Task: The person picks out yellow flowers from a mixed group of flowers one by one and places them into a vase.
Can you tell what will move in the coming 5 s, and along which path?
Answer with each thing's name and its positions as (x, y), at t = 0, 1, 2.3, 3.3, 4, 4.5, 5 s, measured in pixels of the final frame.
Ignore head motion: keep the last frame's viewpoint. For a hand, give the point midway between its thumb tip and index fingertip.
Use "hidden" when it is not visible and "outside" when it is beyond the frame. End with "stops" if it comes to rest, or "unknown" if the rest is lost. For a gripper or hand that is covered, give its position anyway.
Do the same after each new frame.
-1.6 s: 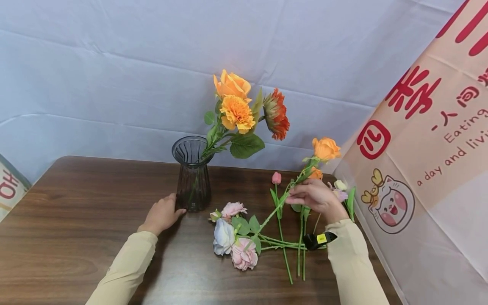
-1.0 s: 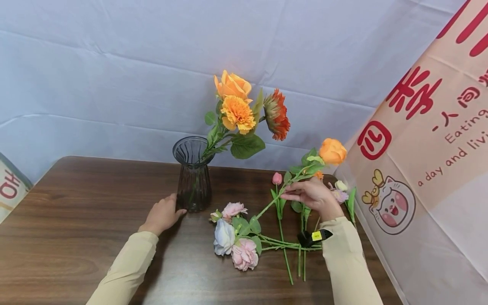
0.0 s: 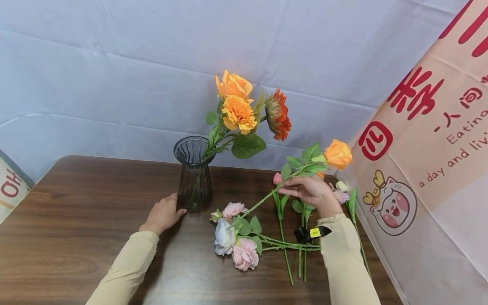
orange-yellow rose with long stem: (306, 166) (304, 147) (300, 136) (296, 135) (294, 133) (290, 129) (284, 127)
right hand: (291, 182) (288, 160) (284, 143) (275, 140) (267, 138) (261, 138) (254, 137)

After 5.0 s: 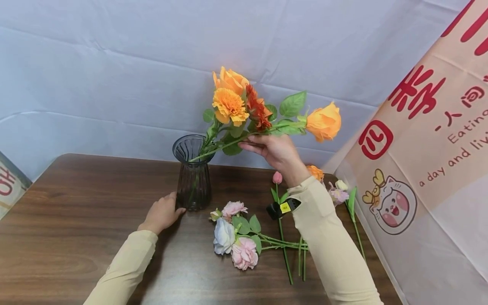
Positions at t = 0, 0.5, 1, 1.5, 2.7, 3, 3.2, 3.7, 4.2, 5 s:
orange-yellow rose with long stem: (284, 125) (274, 125) (265, 123) (254, 125) (249, 126) stops
right hand: (253, 136) (244, 139) (239, 138) (236, 140) (241, 156) (248, 158) (254, 161) (276, 176) (298, 190) (307, 213)

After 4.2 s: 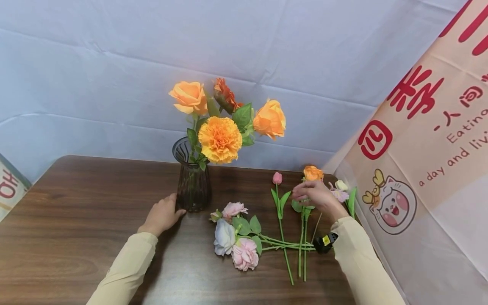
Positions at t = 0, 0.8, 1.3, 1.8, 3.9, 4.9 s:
orange-yellow rose with smaller bloom: (305, 205) (305, 205) (306, 201) (306, 200) (315, 183) (310, 174)
right hand: (299, 191) (307, 214) (307, 215) (308, 217) (310, 196) (300, 186)

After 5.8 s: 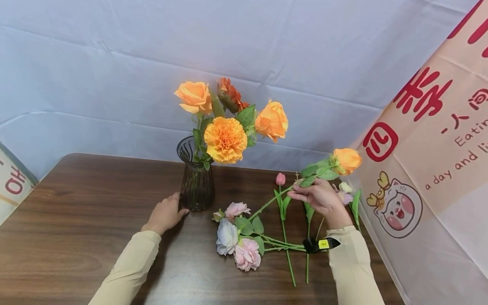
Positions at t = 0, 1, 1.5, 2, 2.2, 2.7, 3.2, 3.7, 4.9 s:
orange-yellow rose with smaller bloom: (314, 174) (314, 172) (311, 165) (310, 157) (309, 154) (307, 146) (309, 145) (309, 151) (310, 143)
right hand: (300, 185) (299, 181) (293, 174) (293, 167) (292, 163) (289, 153) (290, 148) (291, 152) (295, 143)

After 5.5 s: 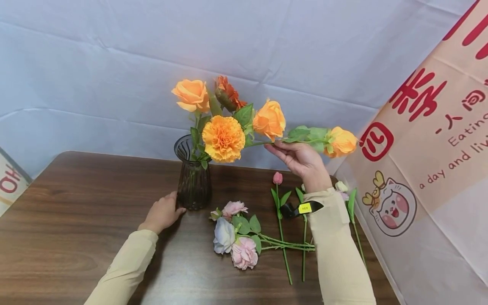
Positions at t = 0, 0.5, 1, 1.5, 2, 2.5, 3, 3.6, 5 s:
orange-yellow rose with smaller bloom: (302, 138) (296, 135) (293, 134) (291, 133) (288, 133) (284, 133) (282, 132) (276, 130) (266, 132)
right hand: (283, 139) (272, 139) (267, 140) (265, 137) (261, 139) (255, 142) (252, 142) (243, 139) (229, 151)

